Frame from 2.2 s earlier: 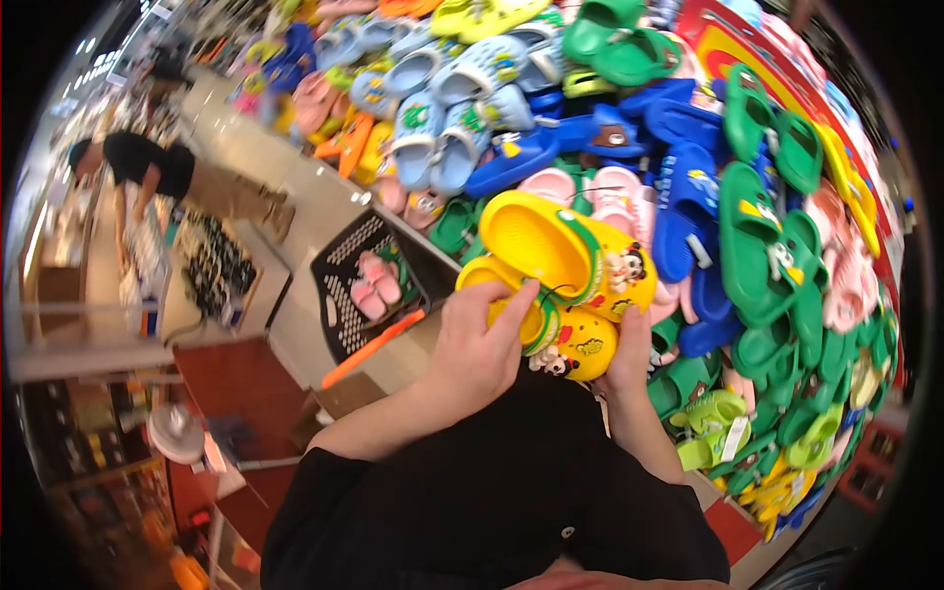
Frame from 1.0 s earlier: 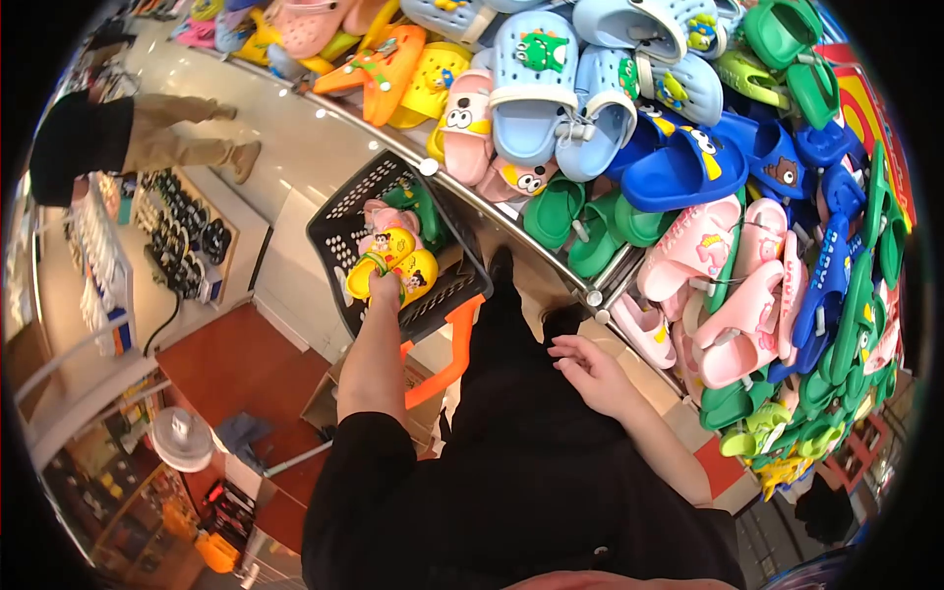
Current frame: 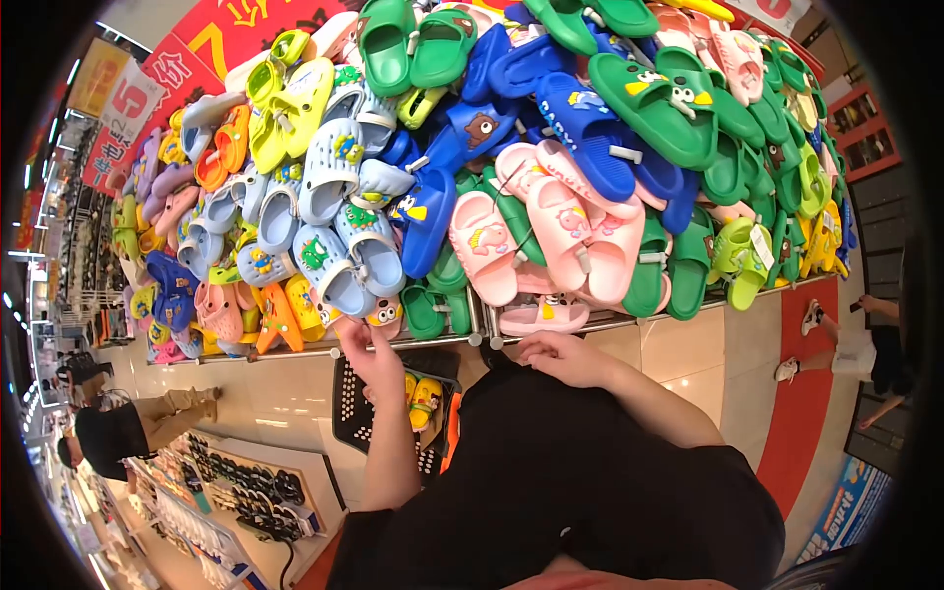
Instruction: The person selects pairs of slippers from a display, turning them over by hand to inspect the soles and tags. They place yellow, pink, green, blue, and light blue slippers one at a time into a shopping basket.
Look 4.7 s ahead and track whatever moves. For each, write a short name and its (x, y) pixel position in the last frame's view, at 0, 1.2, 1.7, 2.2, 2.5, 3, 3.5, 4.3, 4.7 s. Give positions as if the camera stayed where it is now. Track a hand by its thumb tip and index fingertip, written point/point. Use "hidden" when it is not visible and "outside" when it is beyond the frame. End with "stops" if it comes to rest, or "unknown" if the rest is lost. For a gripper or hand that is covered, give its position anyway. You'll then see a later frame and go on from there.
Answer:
pair of light blue dinosaur clogs: (350, 258) (428, 262) (629, 264) (616, 282) (609, 269) (533, 292) (525, 286) (567, 298) (600, 303)
left hand: (379, 329)/(364, 322) (435, 316)/(406, 291) (555, 330)/(541, 285) (545, 275)/(563, 253) (541, 280)/(549, 251) (520, 306)/(506, 273) (481, 291)/(510, 261) (505, 299)/(530, 284) (529, 272)/(545, 233)
right hand: (534, 362)/(525, 347) (621, 357)/(592, 298) (702, 270)/(672, 235) (687, 247)/(647, 238) (684, 251)/(636, 233) (579, 345)/(556, 275) (580, 368)/(555, 326) (638, 258)/(621, 239) (644, 264)/(628, 242)

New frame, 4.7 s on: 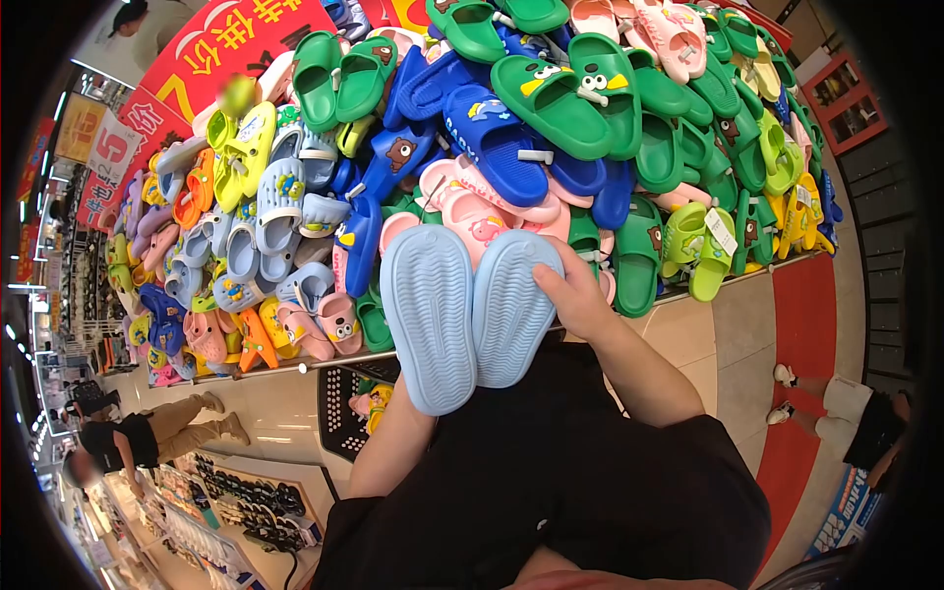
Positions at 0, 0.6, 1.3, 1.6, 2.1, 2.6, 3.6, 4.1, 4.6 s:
pair of light blue dinosaur clogs: (470, 314) (487, 295) (328, 408) (356, 432) (329, 396) (346, 401) hidden hidden hidden
pair of pink cartoon slides: (668, 38) (668, 38) (668, 38) (668, 38) (668, 38) (668, 38) (674, 32) (673, 32) (689, 197)
left hand: (418, 288)/(436, 250) (478, 350)/(465, 324) (352, 430)/(340, 426) (363, 439)/(359, 442) (353, 402)/(351, 404) (415, 406)/(409, 405) (545, 337)/(535, 339) (627, 300)/(624, 293) (719, 269)/(689, 202)
right hand: (536, 269)/(524, 248) (541, 288)/(524, 244) (417, 387)/(404, 372) (407, 408)/(403, 397) (420, 396)/(419, 381) (487, 367)/(481, 349) (697, 71)/(712, 77) (705, 56)/(701, 64) (709, 264)/(715, 225)

